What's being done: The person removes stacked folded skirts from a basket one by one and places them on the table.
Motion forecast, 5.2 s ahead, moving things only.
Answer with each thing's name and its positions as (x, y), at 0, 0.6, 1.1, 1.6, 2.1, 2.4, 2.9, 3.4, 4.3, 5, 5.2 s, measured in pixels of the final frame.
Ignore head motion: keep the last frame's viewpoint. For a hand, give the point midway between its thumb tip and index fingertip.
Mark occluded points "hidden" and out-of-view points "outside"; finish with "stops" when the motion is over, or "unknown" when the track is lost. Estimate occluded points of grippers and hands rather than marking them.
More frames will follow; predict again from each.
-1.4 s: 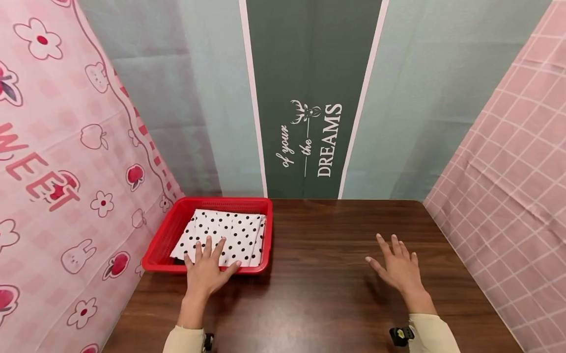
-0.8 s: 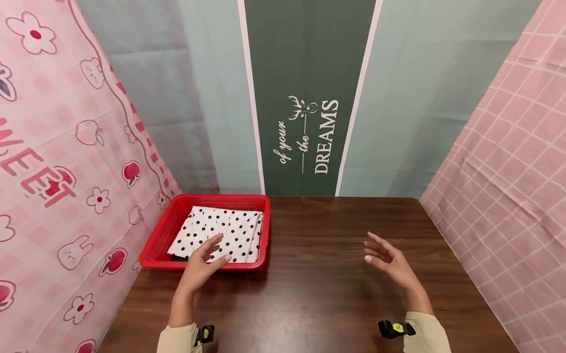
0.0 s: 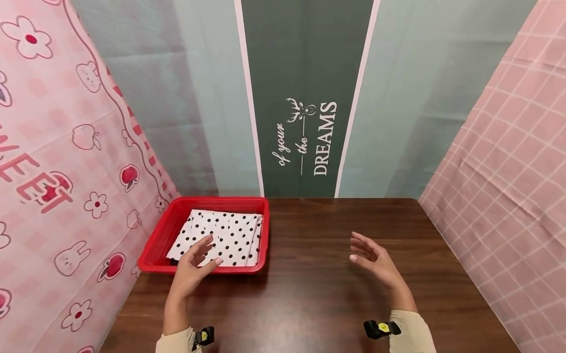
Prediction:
left hand: (218, 250) (203, 243) (190, 237) (184, 235) (179, 230) (184, 227) (190, 230) (189, 238) (192, 237) stops
right hand: (360, 248) (324, 245) (298, 241) (279, 237) (259, 231) (252, 231) (245, 232) (242, 244) (235, 239) stops

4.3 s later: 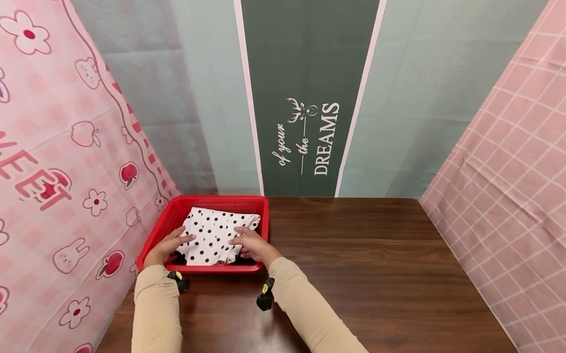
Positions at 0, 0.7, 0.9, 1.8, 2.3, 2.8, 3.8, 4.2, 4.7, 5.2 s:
white polka-dot skirt: (217, 235) (217, 236) (217, 235) (216, 234) (217, 232) (221, 232) (234, 236) (236, 235) (247, 237) (274, 241)
left hand: (191, 235) (194, 231) (195, 234) (199, 233) (194, 228) (189, 227) (200, 239) (204, 238) (214, 241) (242, 246)
right hand: (234, 239) (234, 241) (234, 240) (236, 236) (240, 230) (250, 227) (270, 230) (273, 230) (285, 232) (313, 233)

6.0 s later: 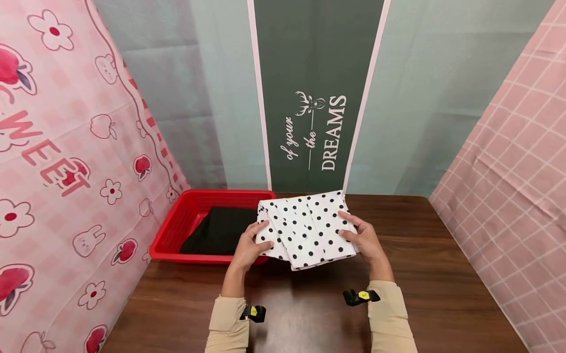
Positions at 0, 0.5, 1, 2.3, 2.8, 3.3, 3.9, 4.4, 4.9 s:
white polka-dot skirt: (308, 229) (319, 224) (329, 225) (323, 224) (325, 223) stops
left hand: (275, 234) (293, 228) (305, 225) (306, 225) (305, 229) (307, 229) (310, 237) (313, 234) (306, 233)
right hand: (346, 225) (357, 220) (364, 219) (354, 227) (362, 223) (366, 223) (374, 230) stops

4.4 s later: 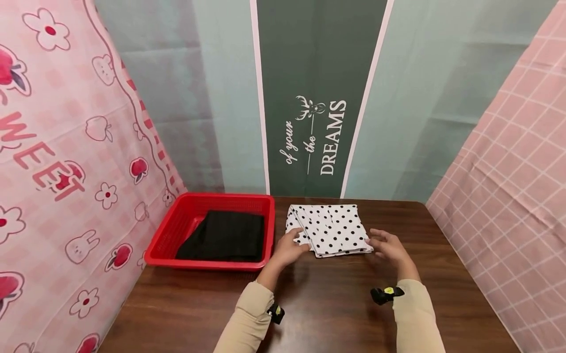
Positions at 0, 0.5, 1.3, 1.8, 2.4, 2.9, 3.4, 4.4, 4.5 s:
left hand: (313, 239) (307, 239) (276, 236) (252, 232) (237, 228) (221, 222) (208, 220) (205, 224) (205, 225)
right hand: (376, 237) (374, 237) (355, 237) (331, 233) (304, 231) (283, 228) (268, 219) (249, 228) (248, 232)

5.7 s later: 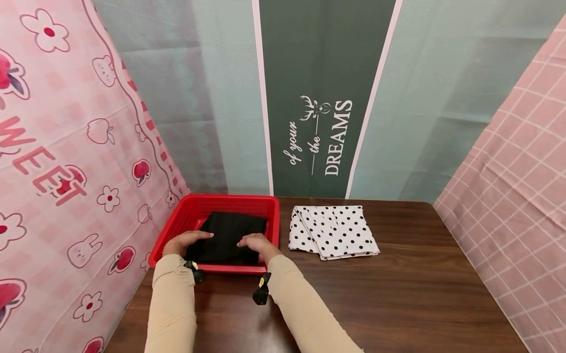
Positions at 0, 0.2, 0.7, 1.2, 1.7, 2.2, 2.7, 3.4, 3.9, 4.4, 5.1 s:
black folded skirt: (228, 238) (228, 238) (228, 238) (227, 237) (226, 233) (229, 230) (231, 229) (237, 233) (242, 239) (261, 246) (299, 258)
left hand: (213, 237) (215, 234) (218, 232) (214, 229) (209, 226) (210, 222) (209, 220) (209, 228) (213, 235) (234, 244) (275, 255)
right hand: (243, 244) (243, 243) (244, 236) (246, 234) (246, 227) (253, 222) (260, 216) (265, 221) (267, 226) (286, 232) (327, 248)

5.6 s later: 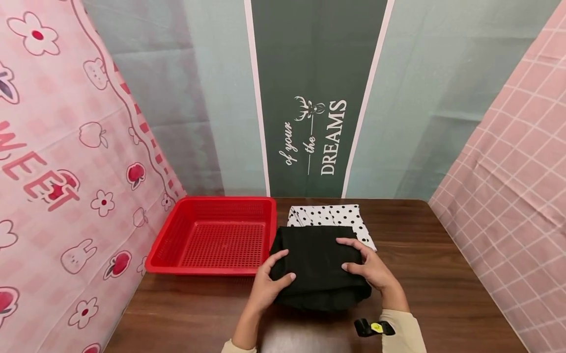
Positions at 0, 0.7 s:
black folded skirt: (318, 266) (332, 289)
left hand: (296, 266) (313, 284)
right hand: (346, 256) (359, 277)

